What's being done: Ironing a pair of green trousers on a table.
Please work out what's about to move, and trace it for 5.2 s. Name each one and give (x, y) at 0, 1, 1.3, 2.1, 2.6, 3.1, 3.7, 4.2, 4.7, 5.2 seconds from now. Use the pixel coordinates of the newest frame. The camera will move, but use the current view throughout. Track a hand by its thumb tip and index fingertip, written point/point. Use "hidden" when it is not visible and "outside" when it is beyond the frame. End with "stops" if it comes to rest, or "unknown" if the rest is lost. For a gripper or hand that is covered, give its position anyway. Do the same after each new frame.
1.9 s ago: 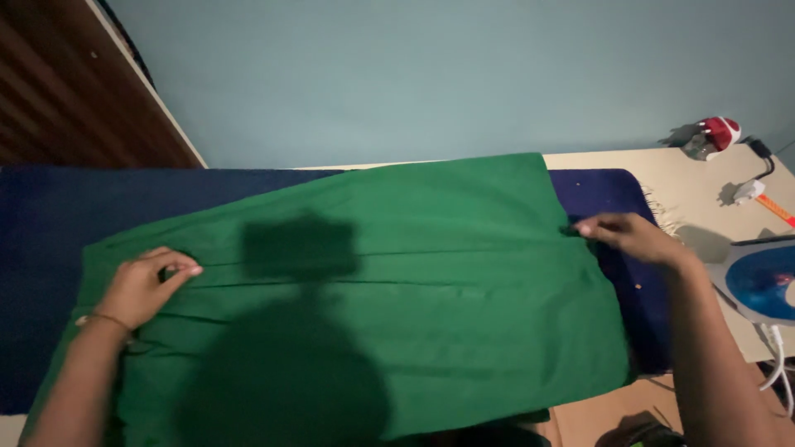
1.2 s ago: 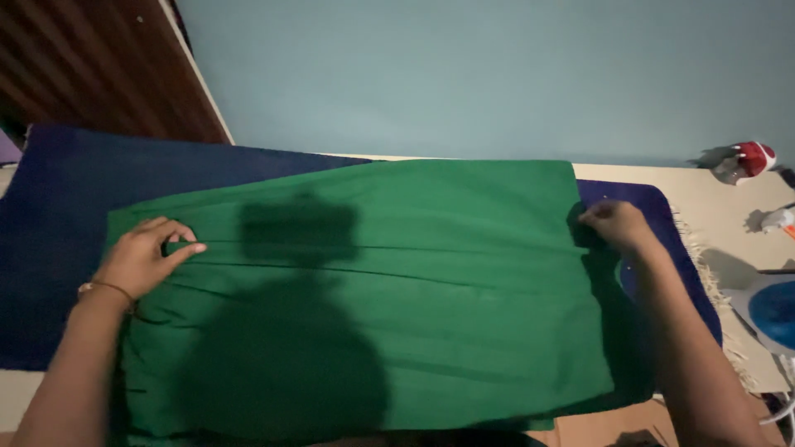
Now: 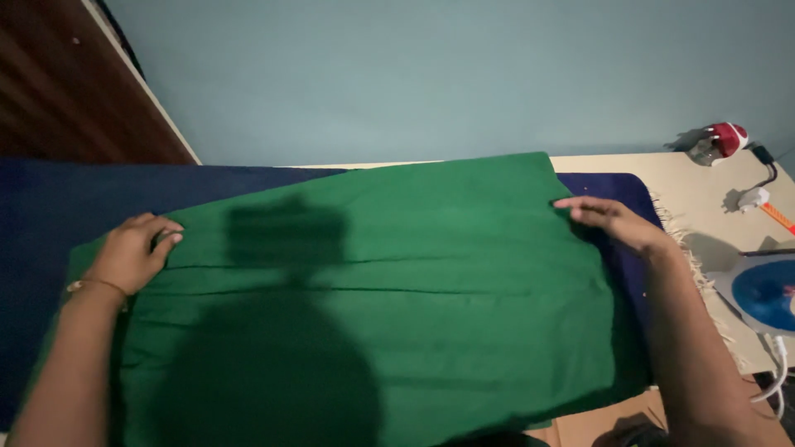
green trousers: (348, 313) (357, 309) (358, 313) (371, 310) (357, 300) (377, 290) (371, 313) (352, 318) (360, 321) (356, 312)
left hand: (180, 238)/(179, 231) (249, 264)/(252, 260) (255, 250)/(258, 247) (175, 264)/(139, 262) (68, 363)/(10, 368) (78, 360)/(55, 372) (95, 266)/(48, 266) (76, 239)/(37, 247) (217, 248)/(210, 225) (347, 260)/(354, 244)
right hand: (576, 210)/(560, 203) (606, 243)/(613, 208) (602, 243)/(584, 238) (581, 242)/(583, 236) (694, 287)/(685, 292) (571, 358)/(567, 353) (601, 264)/(602, 252) (519, 242)/(518, 230) (563, 246)/(576, 241) (542, 198)/(558, 202)

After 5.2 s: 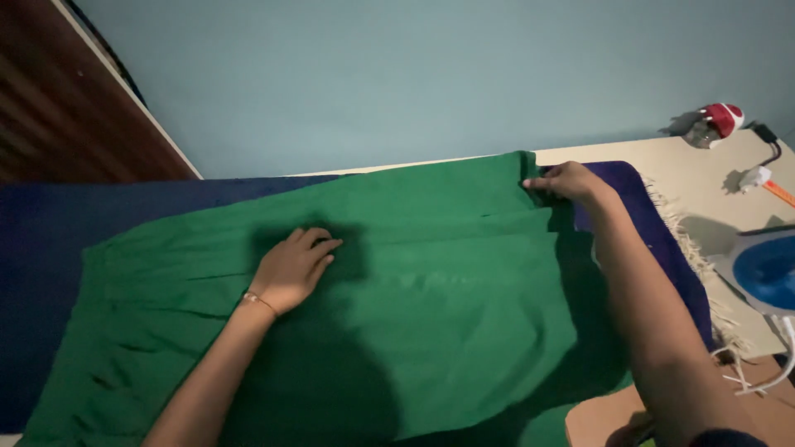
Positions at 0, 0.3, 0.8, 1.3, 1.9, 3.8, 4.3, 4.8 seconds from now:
green trousers: (348, 310) (348, 306) (347, 294) (345, 292) (339, 300) (320, 327) (320, 327) (329, 326)
blue and white iron: (765, 271) (765, 271) (765, 271) (765, 271) (765, 271) (637, 240) (502, 263) (395, 265)
left hand: (331, 260)/(338, 244) (334, 259)/(345, 238) (339, 251)/(350, 229) (395, 238)/(385, 234) (277, 251)/(269, 249) (345, 286)/(354, 258) (311, 281)/(319, 254) (94, 265)/(29, 285)
right hand: (528, 187)/(546, 190) (547, 165)/(539, 174) (553, 167)/(562, 167) (559, 230)/(553, 226) (550, 233)/(570, 227) (635, 235)/(662, 196) (473, 266)/(485, 222) (368, 268)/(386, 225)

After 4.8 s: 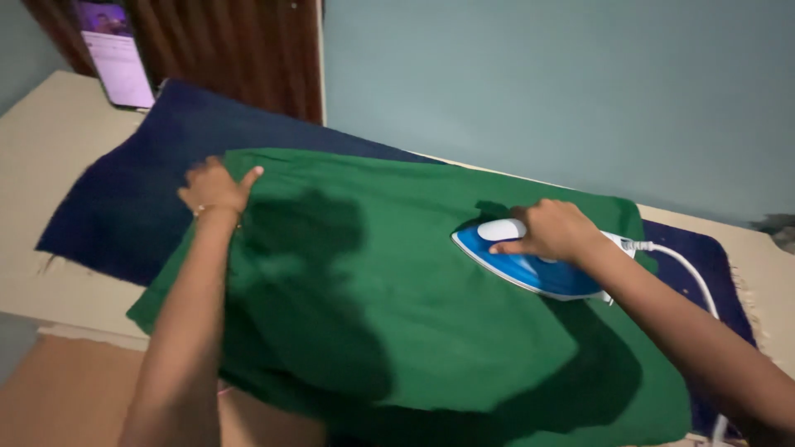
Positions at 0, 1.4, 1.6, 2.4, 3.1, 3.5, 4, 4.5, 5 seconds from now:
green trousers: (416, 296) (403, 299) (405, 298) (402, 298) (407, 289) (408, 286) (434, 285) (419, 299) (420, 301)
blue and white iron: (534, 258) (433, 234) (490, 244) (655, 302) outside outside stops
left hand: (258, 167)/(210, 163) (261, 165)/(229, 165) (264, 166)/(230, 164) (256, 174)/(221, 164) unknown
right hand: (491, 256)/(512, 226) (397, 220)/(433, 201) (452, 236)/(482, 212) (595, 299)/(622, 268) outside unknown

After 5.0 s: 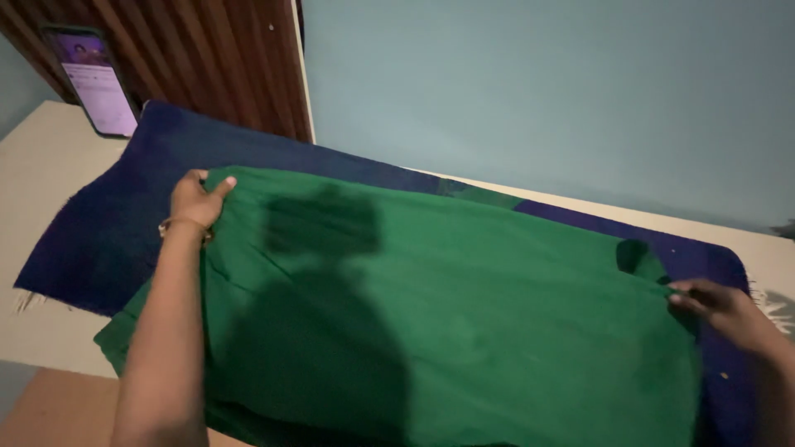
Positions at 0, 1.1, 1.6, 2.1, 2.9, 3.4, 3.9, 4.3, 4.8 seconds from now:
green trousers: (416, 323) (429, 311) (425, 307) (436, 303) (420, 308) (409, 323) (384, 314) (387, 314) (391, 320)
blue and white iron: outside outside outside outside outside (710, 268) (350, 218) (347, 219) (356, 224)
left hand: (233, 181)/(208, 177) (315, 205)/(303, 197) (367, 204)/(351, 193) (465, 256)/(484, 225) (354, 206)/(339, 172) (248, 185)/(202, 183) (256, 186)/(220, 186) (259, 187)/(227, 190) (258, 177)/(220, 174)
right hand: (678, 304)/(669, 290) (677, 309)/(683, 307) (663, 268)/(673, 269) (588, 289)/(586, 258) unknown

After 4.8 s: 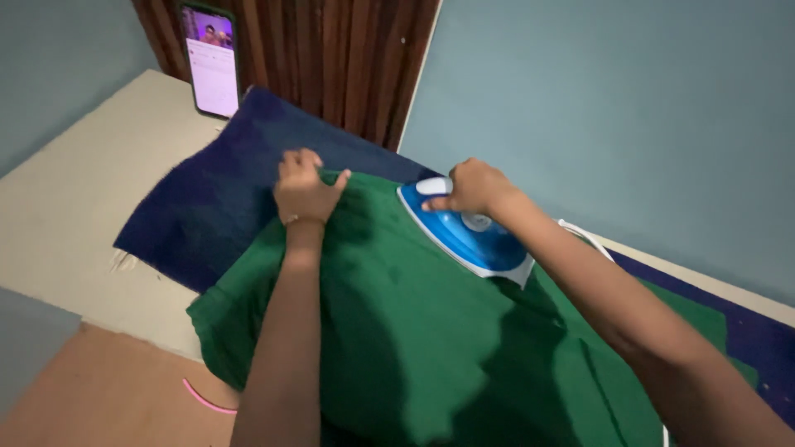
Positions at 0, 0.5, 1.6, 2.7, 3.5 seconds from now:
green trousers: (447, 335) (444, 336) (467, 357) (449, 347) (453, 352)
blue and white iron: (468, 231) (462, 232) (602, 315) (772, 388) (624, 325)
left hand: (345, 175)/(315, 166) (345, 184)/(316, 174) (351, 181)/(323, 176) (343, 189)/(313, 182) (345, 187)/(317, 180)
right hand: (424, 214)/(455, 197) (422, 210)/(459, 197) (561, 298)/(593, 273) (723, 354)/(756, 332) (583, 281)/(627, 279)

